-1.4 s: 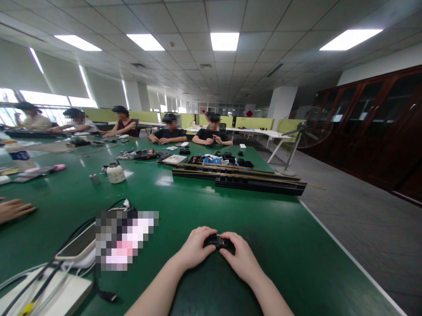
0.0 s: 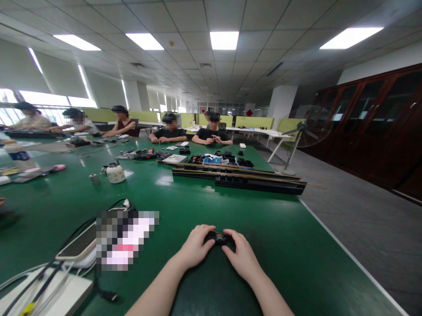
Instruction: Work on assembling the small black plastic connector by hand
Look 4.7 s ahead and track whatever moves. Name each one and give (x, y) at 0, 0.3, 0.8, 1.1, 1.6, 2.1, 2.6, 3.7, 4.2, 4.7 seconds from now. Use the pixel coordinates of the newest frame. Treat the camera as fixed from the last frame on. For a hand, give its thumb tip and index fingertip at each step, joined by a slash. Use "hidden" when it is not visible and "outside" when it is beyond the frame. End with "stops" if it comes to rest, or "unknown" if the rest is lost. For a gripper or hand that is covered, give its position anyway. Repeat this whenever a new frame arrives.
small metallic connector insert: hidden hidden hidden hidden hidden hidden (220, 239) (228, 231) (231, 228) (234, 225)
right hand: (226, 247)/(223, 232) (227, 245)/(224, 229) (226, 244)/(224, 231) (226, 245)/(224, 231) (226, 246)/(223, 233) (226, 247)/(223, 233) (224, 247)/(221, 240) (227, 235)/(229, 231) (232, 230)/(232, 226) (235, 228)/(235, 224)

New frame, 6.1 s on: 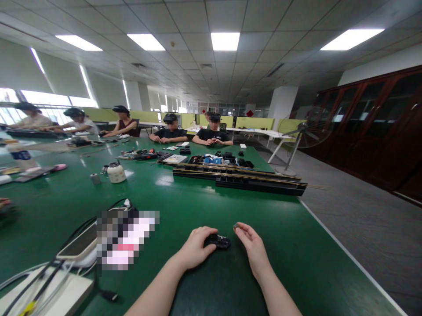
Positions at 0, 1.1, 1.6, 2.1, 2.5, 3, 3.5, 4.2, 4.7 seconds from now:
small metallic connector insert: (235, 226) (231, 227) (223, 236) (220, 240) (222, 241) hidden hidden hidden hidden
right hand: (236, 228)/(237, 224) (232, 232)/(232, 226) (226, 239)/(225, 231) (223, 247)/(219, 241) (224, 247)/(220, 242) (224, 247)/(219, 242) (225, 251)/(220, 243) (228, 249)/(225, 232) (228, 248)/(225, 234)

